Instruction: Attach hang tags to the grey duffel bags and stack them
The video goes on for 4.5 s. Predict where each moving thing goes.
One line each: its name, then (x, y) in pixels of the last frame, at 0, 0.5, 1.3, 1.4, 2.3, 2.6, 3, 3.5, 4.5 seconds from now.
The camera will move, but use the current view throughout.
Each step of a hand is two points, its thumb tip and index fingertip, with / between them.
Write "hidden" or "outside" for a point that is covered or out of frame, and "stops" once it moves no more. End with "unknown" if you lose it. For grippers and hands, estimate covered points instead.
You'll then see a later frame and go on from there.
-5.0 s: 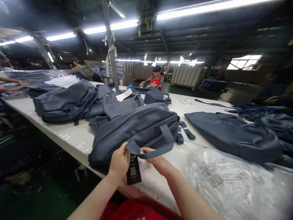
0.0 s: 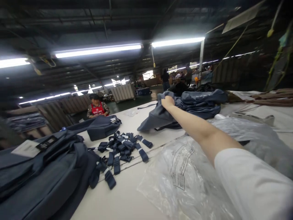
grey duffel bag: (158, 115) (115, 125) outside outside outside outside outside outside outside
right hand: (162, 100)/(164, 101) (128, 80)/(129, 81) outside outside/(45, 218) (91, 214)/(107, 199) outside/(107, 204) outside/(104, 209) outside/(105, 209) outside/(88, 213)

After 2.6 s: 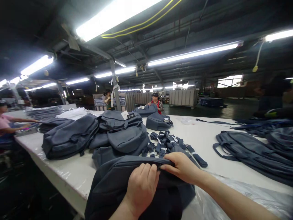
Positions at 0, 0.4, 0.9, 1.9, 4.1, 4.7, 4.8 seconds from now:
grey duffel bag: (137, 189) (140, 184) (138, 199) (135, 199) (148, 192) (142, 197) (144, 196)
folded grey shoulder strap: hidden hidden hidden hidden (187, 139) (90, 215) (98, 212)
left hand: (155, 171)/(156, 166) (150, 171)/(152, 168) (138, 168)/(134, 175) (82, 214)/outside (114, 211)/(98, 183) (106, 219)/(99, 190) outside/(102, 196)
right hand: (160, 166)/(167, 168) (159, 168)/(165, 169) (160, 169)/(165, 169) (155, 167)/(155, 163) (182, 135)/(185, 142) (115, 205)/(112, 203) (115, 199)/(111, 203)

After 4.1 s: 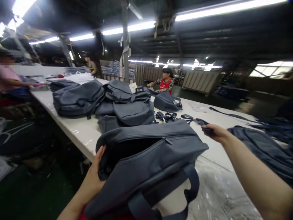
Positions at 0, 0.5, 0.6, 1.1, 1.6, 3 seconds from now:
grey duffel bag: (149, 165) (144, 170) (146, 169) (140, 168) (143, 172) (142, 172)
folded grey shoulder strap: (204, 126) (93, 172) (101, 169) (100, 169) (104, 175) (89, 182)
left hand: (115, 171)/(102, 147) (108, 177)/(103, 153) (104, 178)/(106, 157) (107, 169)/(107, 163) (95, 177)/(106, 171) (90, 186)/(92, 187)
right hand: (199, 120)/(200, 128) (117, 170)/(114, 167) (117, 163)/(114, 165) (118, 168)/(108, 163) (111, 175)/(105, 168) (92, 183)/(101, 179)

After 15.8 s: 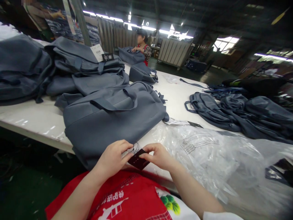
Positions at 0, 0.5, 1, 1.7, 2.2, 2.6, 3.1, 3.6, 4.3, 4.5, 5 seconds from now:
grey duffel bag: (114, 119) (114, 119) (114, 119) (114, 119) (115, 119) (84, 137) hidden (124, 147) (121, 151) (119, 149) (120, 131)
black, white and pink hang tag set: (139, 159) (140, 154) (138, 156) (128, 167) (101, 174) (93, 175) hidden hidden (102, 205) (91, 203) (106, 173)
left hand: (132, 151)/(134, 149) (125, 140)/(127, 144) (122, 138)/(122, 144) (129, 144)/(122, 127) (100, 145)/(93, 129) (90, 147)/(72, 129) (121, 159)/(117, 126) (119, 156)/(125, 135) (112, 148)/(120, 137) (105, 143)/(117, 136) (101, 134)/(109, 128)
right hand: (141, 156)/(139, 156) (141, 150)/(141, 151) (139, 149)/(139, 149) (129, 158)/(129, 153) (113, 107)/(116, 101) (100, 117)/(100, 126) outside (118, 141)/(102, 139) (124, 131)/(118, 134) (137, 133)/(140, 142) (130, 163)/(125, 158)

